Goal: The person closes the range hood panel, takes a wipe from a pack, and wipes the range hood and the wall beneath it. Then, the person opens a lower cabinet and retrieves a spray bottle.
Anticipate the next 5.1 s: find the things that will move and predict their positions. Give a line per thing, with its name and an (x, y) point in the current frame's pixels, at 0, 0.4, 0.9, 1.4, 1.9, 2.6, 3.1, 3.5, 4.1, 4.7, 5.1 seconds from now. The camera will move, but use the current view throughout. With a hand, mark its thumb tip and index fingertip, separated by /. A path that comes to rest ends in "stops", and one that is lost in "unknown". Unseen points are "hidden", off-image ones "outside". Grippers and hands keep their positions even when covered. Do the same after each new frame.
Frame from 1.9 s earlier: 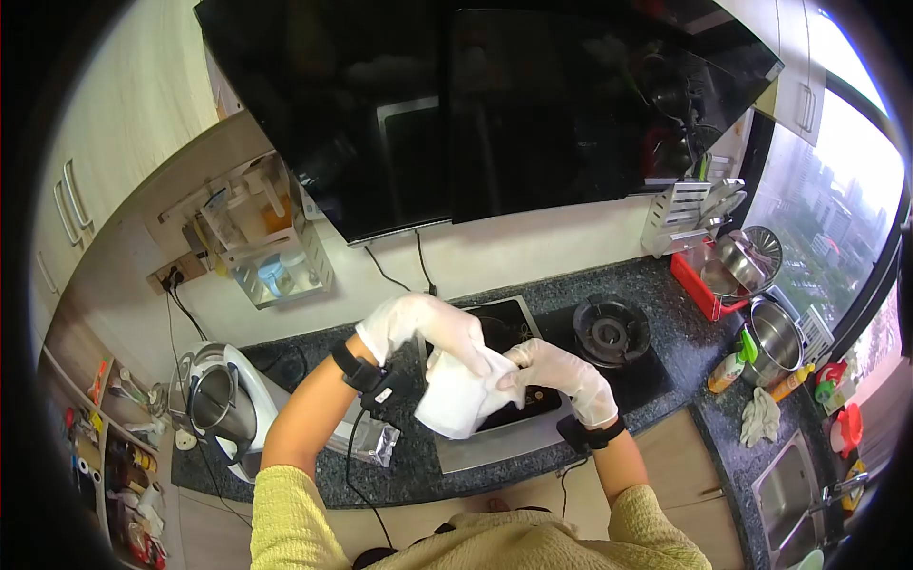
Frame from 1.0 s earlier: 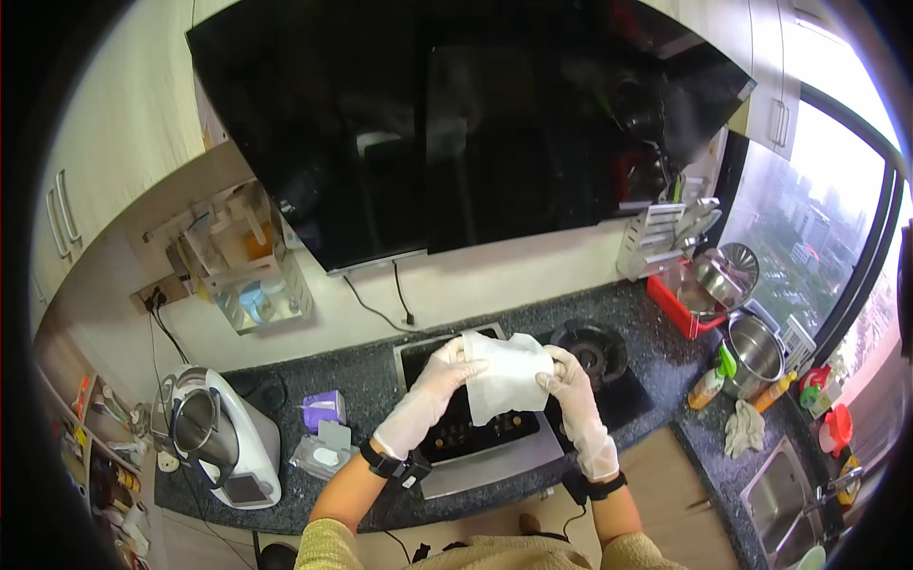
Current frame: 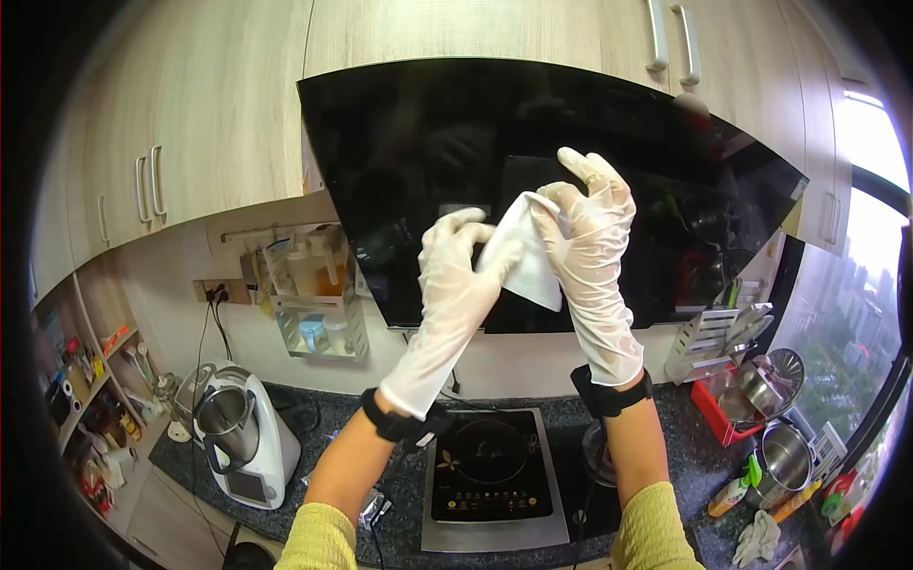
white cleaning wipe: (526, 254) (541, 213) (521, 173) (531, 169) (739, 217) (516, 214) (692, 267) (621, 237) (679, 227) (682, 274) (674, 281)
left hand: (511, 256)/(489, 237) (507, 192)/(490, 198) (447, 304)/(445, 290) (443, 364)/(449, 362) (454, 350)/(450, 321) (491, 272)/(490, 257) stops
right hand: (547, 210)/(556, 192) (609, 213)/(617, 206) (487, 199)/(498, 158) (487, 209)/(503, 156) (724, 213)/(758, 206) (491, 251)/(484, 213) (673, 254)/(710, 258) (581, 246)/(624, 223) (646, 230)/(665, 210) (673, 267)/(704, 265) (671, 279)/(698, 275)

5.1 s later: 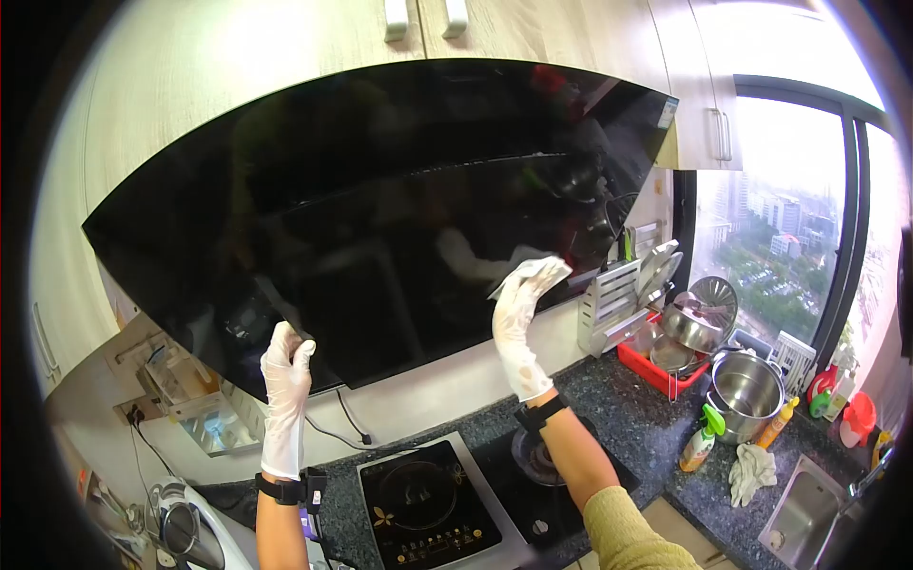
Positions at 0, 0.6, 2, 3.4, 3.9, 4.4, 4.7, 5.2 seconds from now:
white cleaning wipe: (528, 274) (341, 224) (300, 262) (367, 357) (504, 330) (349, 385) (358, 436) (370, 495)
left hand: (308, 343)/(300, 333) (309, 345)/(302, 325) (313, 359)/(302, 334) (323, 357)/(321, 348) (325, 357)/(319, 345) (322, 362)/(316, 342) (296, 406)/(291, 390) (345, 484)/(363, 474)
right hand: (522, 274)/(556, 257) (321, 278)/(298, 240) (297, 314)/(268, 282) (350, 375)/(339, 354) (501, 349)/(511, 333) (354, 391)/(344, 379) (380, 418)/(358, 411) (368, 484)/(365, 472)

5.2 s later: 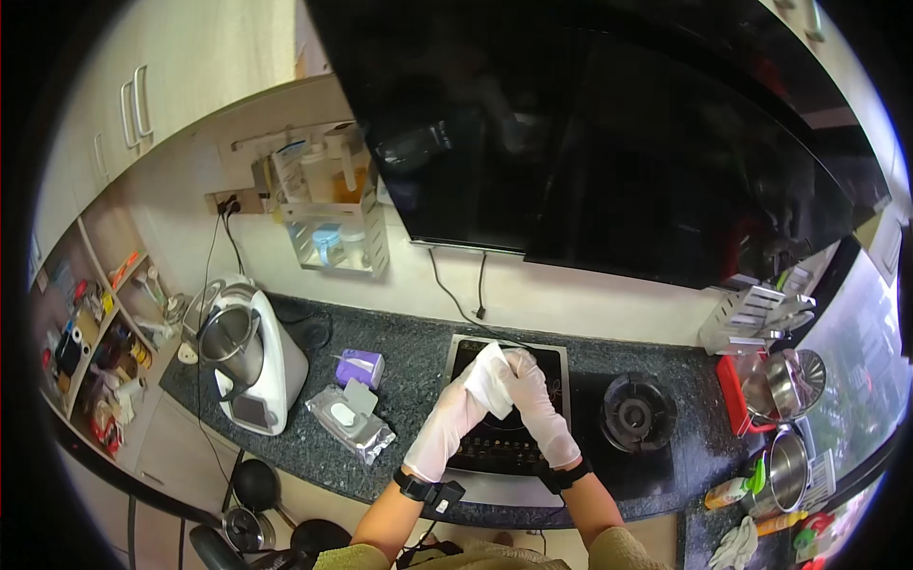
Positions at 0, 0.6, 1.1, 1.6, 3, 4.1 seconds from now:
white cleaning wipe: (491, 379) (449, 399) (444, 408) (527, 296) (443, 266) (403, 267)
left hand: (473, 357)/(497, 354) (417, 389)/(453, 378) (435, 409)/(454, 403) (421, 443)/(439, 433) (374, 461)/(391, 458) (361, 465)/(376, 460)
right hand: (495, 366)/(495, 352) (447, 405)/(447, 394) (450, 424)/(443, 414) (520, 302)/(521, 299) (453, 273)/(445, 268) (412, 278)/(403, 273)

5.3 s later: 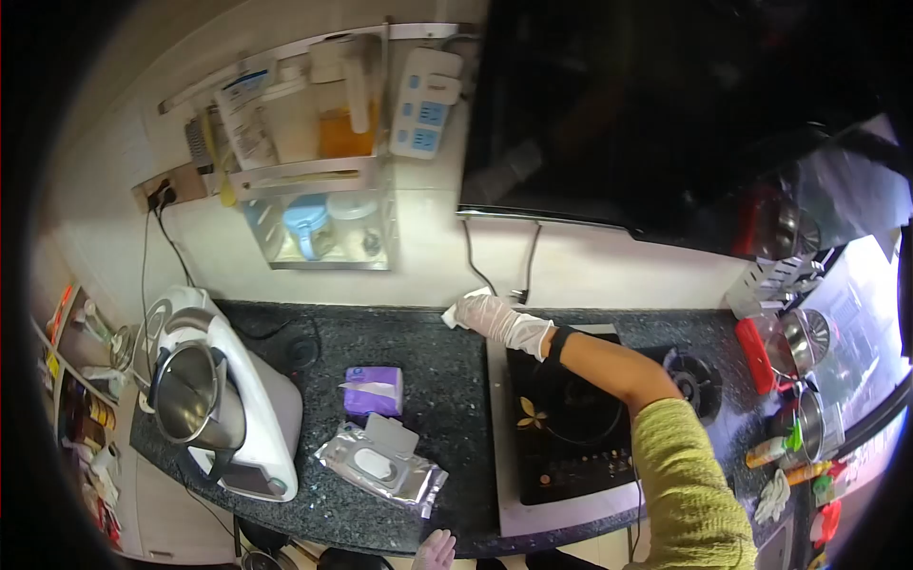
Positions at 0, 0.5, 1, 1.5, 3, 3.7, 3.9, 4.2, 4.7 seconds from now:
white cleaning wipe: (464, 306) (515, 273) (561, 242) (530, 257) hidden hidden (643, 289) (711, 342) (693, 432)
left hand: (425, 548)/(440, 533) (512, 536)/(520, 524) (522, 555)/(526, 542) outside/(501, 562) unknown
right hand: (475, 312)/(476, 313) (607, 257)/(605, 253) (566, 274)/(558, 266) (541, 270)/(529, 265) unknown

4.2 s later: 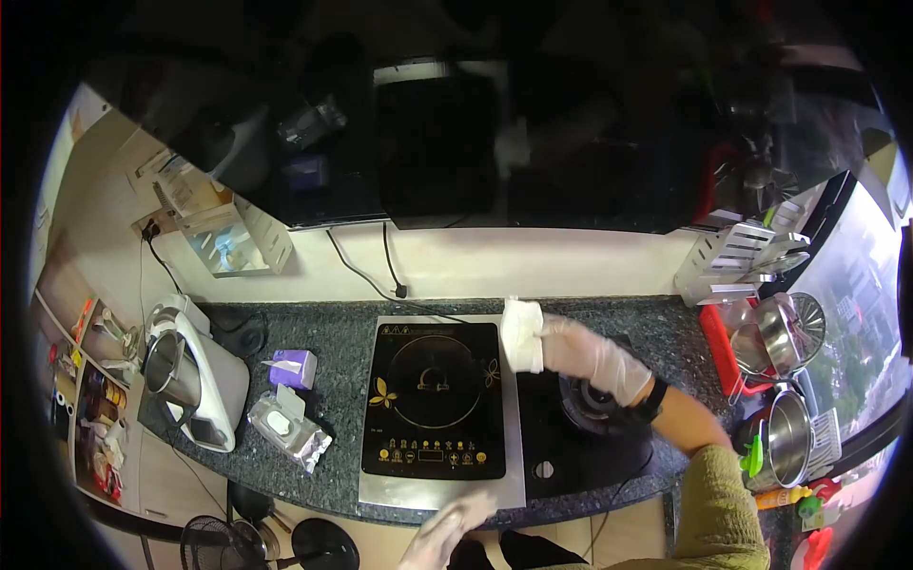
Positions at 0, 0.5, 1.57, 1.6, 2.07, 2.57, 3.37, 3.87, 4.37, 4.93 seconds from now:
white cleaning wipe: (522, 335) (506, 438) hidden hidden hidden hidden (633, 251) (580, 260) (596, 281) (594, 272)
left hand: (455, 509)/(477, 494) (476, 463)/(507, 443) unknown
right hand: (536, 329)/(512, 319) (524, 441)/(522, 426) unknown

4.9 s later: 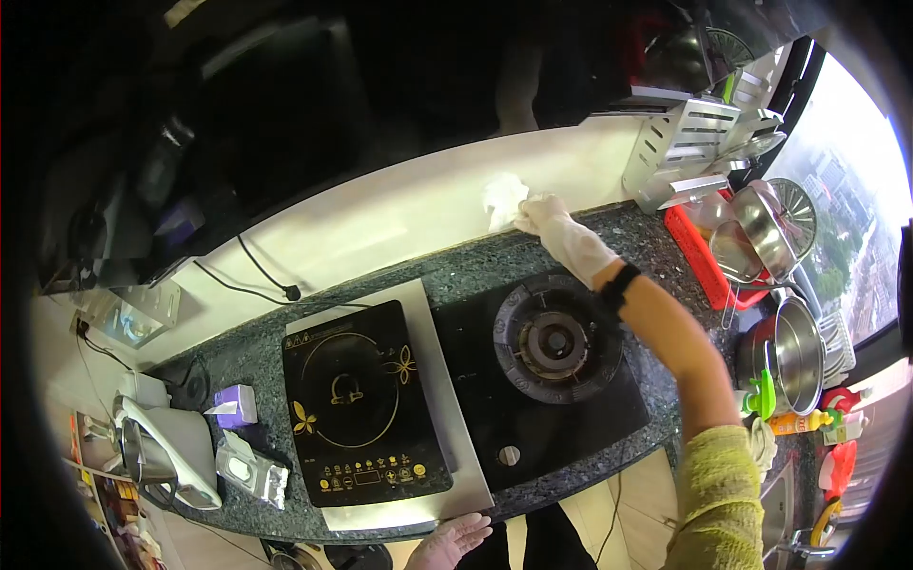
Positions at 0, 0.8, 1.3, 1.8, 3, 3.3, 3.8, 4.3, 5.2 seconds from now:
white cleaning wipe: (505, 201) (411, 238) (482, 220) (373, 268) (308, 290) (330, 434) (471, 554) (474, 540) (483, 548)
left hand: (450, 527)/(477, 518) (373, 542)/(399, 527) (359, 551)/(383, 534) (349, 551)/(369, 539) (364, 555)/(384, 540) (341, 552)/(366, 522) (462, 558)/(461, 548) (461, 537)/(462, 535) (455, 552)/(458, 552)
right hand: (518, 211)/(517, 211) (404, 239)/(416, 242) (470, 220)/(477, 218) (364, 255)/(366, 262) (320, 276)/(317, 289) (342, 432)/(347, 434) (474, 551)/(471, 543) (492, 551)/(500, 538) (518, 557)/(495, 542)

